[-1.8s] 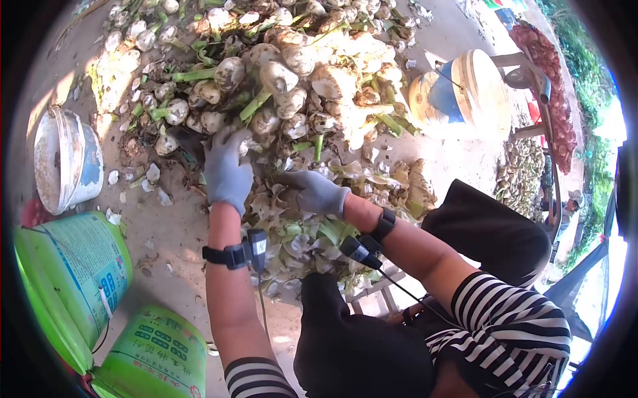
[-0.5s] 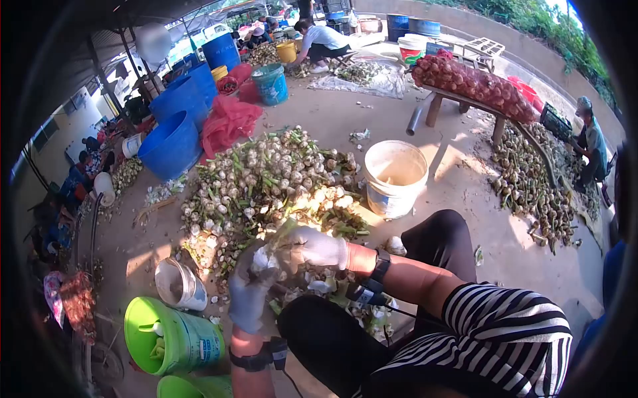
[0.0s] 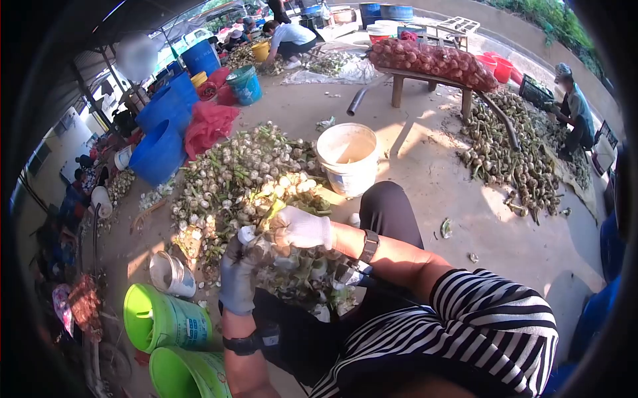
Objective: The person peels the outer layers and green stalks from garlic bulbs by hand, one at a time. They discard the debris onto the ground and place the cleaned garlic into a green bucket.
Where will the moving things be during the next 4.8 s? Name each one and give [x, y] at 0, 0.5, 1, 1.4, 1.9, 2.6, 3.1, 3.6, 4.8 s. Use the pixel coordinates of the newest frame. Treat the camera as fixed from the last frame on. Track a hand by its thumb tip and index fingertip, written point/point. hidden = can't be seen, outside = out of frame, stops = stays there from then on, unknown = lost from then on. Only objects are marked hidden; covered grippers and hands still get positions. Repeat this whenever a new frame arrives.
garlic bulb with green stalk: [251, 237] [267, 244] [243, 217] [242, 229] [256, 243] [256, 245] [262, 251] [262, 251] hidden
left hand: [264, 251]/[256, 232] [241, 252]/[253, 236] [237, 217]/[240, 210] [242, 225]/[236, 220] [249, 244]/[248, 240] [244, 248]/[248, 240] [250, 249]/[250, 246] [252, 251]/[256, 248] [278, 251]/[275, 247]
right hand: [279, 241]/[280, 245] [288, 240]/[282, 242] [274, 207]/[269, 211] [263, 219]/[262, 216] [272, 232]/[269, 235] [279, 224]/[276, 227] [276, 247]/[276, 244] [269, 244]/[265, 243] [272, 240]/[267, 252]

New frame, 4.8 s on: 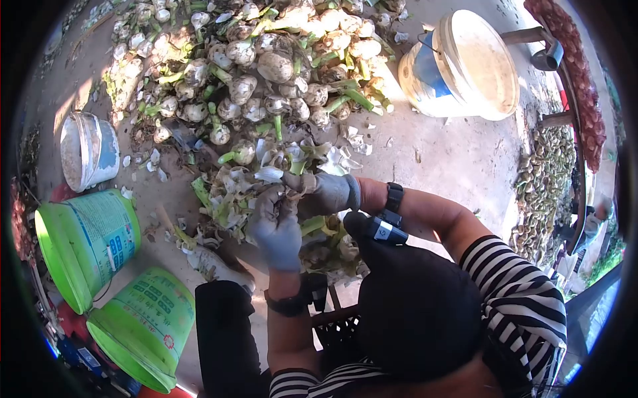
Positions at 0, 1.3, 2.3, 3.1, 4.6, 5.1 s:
garlic bulb with green stalk: [244, 153] [262, 189] [264, 191] [264, 196] [227, 206] hidden
left hand: [289, 197]/[285, 190] [242, 196]/[261, 177] [255, 192]/[251, 179] [255, 189]/[245, 172] [190, 218]/[193, 192] [196, 165]/[204, 132]
right hand: [287, 177]/[260, 189] [288, 176]/[286, 176] [285, 189]/[284, 183] [280, 191]/[282, 188] [292, 182]/[282, 169] [283, 79]/[277, 61]

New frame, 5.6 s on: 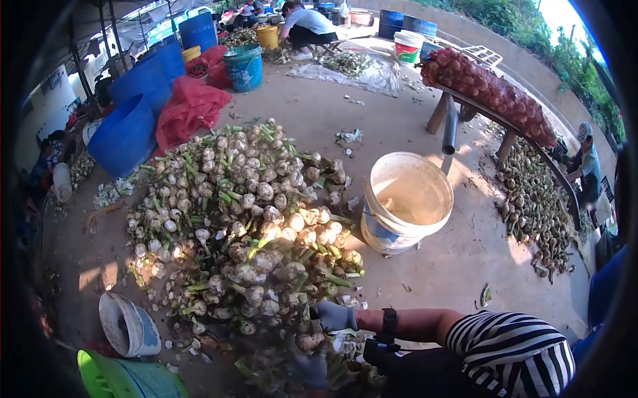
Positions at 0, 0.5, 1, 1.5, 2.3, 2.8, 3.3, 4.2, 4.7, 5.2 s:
large garlic bulb with green stalk: [309, 339] [300, 345] [292, 352] [297, 356] [291, 363] [292, 362] [293, 360] [269, 370] [254, 366] [117, 382]
left hand: [327, 342]/[293, 329] [304, 357]/[297, 341] [280, 354]/[282, 345] [282, 358]/[281, 349] [273, 366]/[268, 355] [276, 371]/[272, 356] [282, 365]/[279, 354] [254, 379]/[250, 367] [244, 381]/[242, 371] [132, 396]/[122, 370]
right hand: [302, 328]/[306, 324] [322, 328]/[316, 330] [340, 353]/[328, 351] [317, 346]/[312, 343] [323, 325]/[327, 322] [311, 333]/[315, 334] [309, 346]/[292, 341] [318, 314]/[315, 308] [279, 353]/[273, 350] [337, 338]/[333, 337]

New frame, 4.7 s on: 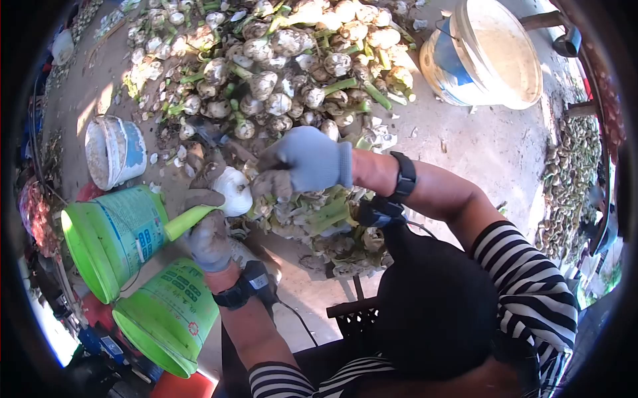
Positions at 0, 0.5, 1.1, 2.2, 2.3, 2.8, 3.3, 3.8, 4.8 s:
large garlic bulb with green stalk: [231, 192] [73, 245] hidden hidden hidden hidden hidden hidden hidden
garlic bulb with green stalk: hidden hidden [321, 148] [308, 173] [295, 169] [306, 180] [302, 168] [297, 173] hidden
left hand: [210, 219]/[212, 199] [86, 260]/[78, 222] [341, 161]/[316, 127] [304, 165]/[304, 154] [283, 164]/[289, 153] [288, 176]/[291, 163] [279, 175]/[286, 158] [270, 177]/[274, 159] [241, 201]/[233, 168]
right hand: [273, 175]/[266, 169] [354, 171]/[349, 167] [338, 133]/[328, 126] [343, 175]/[339, 173] [348, 193]/[341, 191] [336, 170]/[327, 160] [336, 161]/[317, 139] [322, 166]/[321, 159] [338, 141]/[339, 135]

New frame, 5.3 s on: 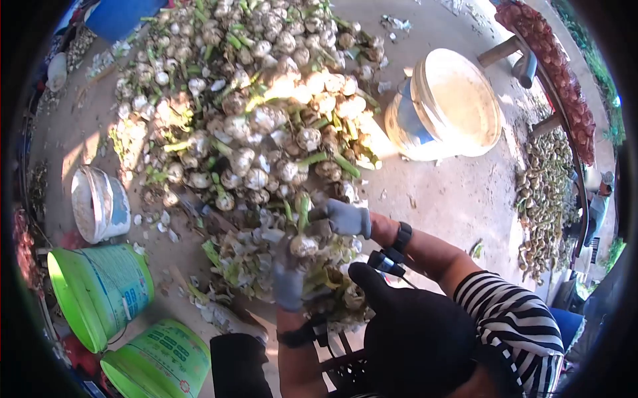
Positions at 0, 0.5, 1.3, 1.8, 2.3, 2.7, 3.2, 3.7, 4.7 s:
small garlic bulb with green stalk: [303, 245] [285, 239] [286, 244] [281, 249] [272, 244] [271, 249] [116, 375] hidden hidden
garlic bulb with green stalk: [304, 204] [304, 204] [304, 204] [304, 204] [304, 204] [304, 204] [304, 204] [310, 238] [297, 245]
left hand: [311, 258]/[291, 232] [284, 246]/[277, 232] [279, 244]/[273, 228] [262, 249]/[261, 236] [255, 252]/[258, 236] [263, 257]/[258, 237] [139, 351]/[128, 322] [325, 244]/[301, 224] [295, 253]/[288, 235]
right hand: [309, 230]/[304, 227] [310, 234]/[299, 230] [313, 240]/[301, 233] [312, 236]/[301, 228] [321, 237]/[312, 234] [302, 235]/[299, 228] [330, 224]/[330, 216] [317, 229]/[308, 218] [323, 239]/[315, 236]

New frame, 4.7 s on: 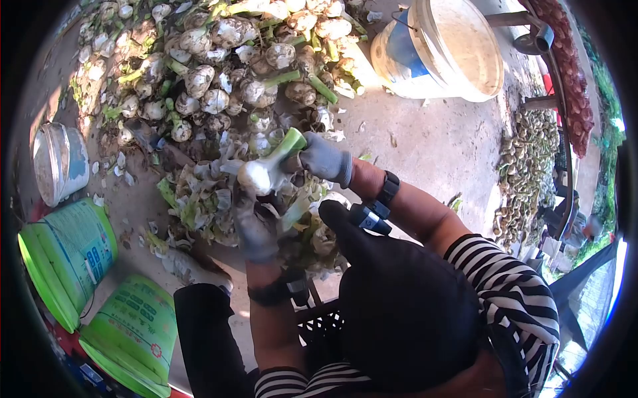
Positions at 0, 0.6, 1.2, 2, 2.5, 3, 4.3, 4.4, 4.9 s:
garlic bulb with green stalk: [256, 177] [229, 179] [248, 174] [227, 175] [232, 180] hidden hidden hidden hidden
small garlic bulb with green stalk: hidden hidden hidden hidden hidden hidden [237, 179] [240, 182] [220, 184]
left hand: [255, 187]/[248, 165] [214, 177]/[222, 163] [231, 185]/[232, 165] [216, 179]/[222, 163] [238, 184]/[241, 169] [132, 252]/[127, 233] [242, 195]/[232, 173] [230, 193]/[229, 168] [203, 179]/[218, 168]
right hand: [290, 171]/[280, 167] [306, 195]/[293, 192] [291, 178]/[280, 164] [276, 186]/[262, 174] [271, 212]/[259, 211] [256, 133]/[250, 116] [268, 158]/[253, 162] [273, 161]/[262, 167] [287, 189]/[272, 188]

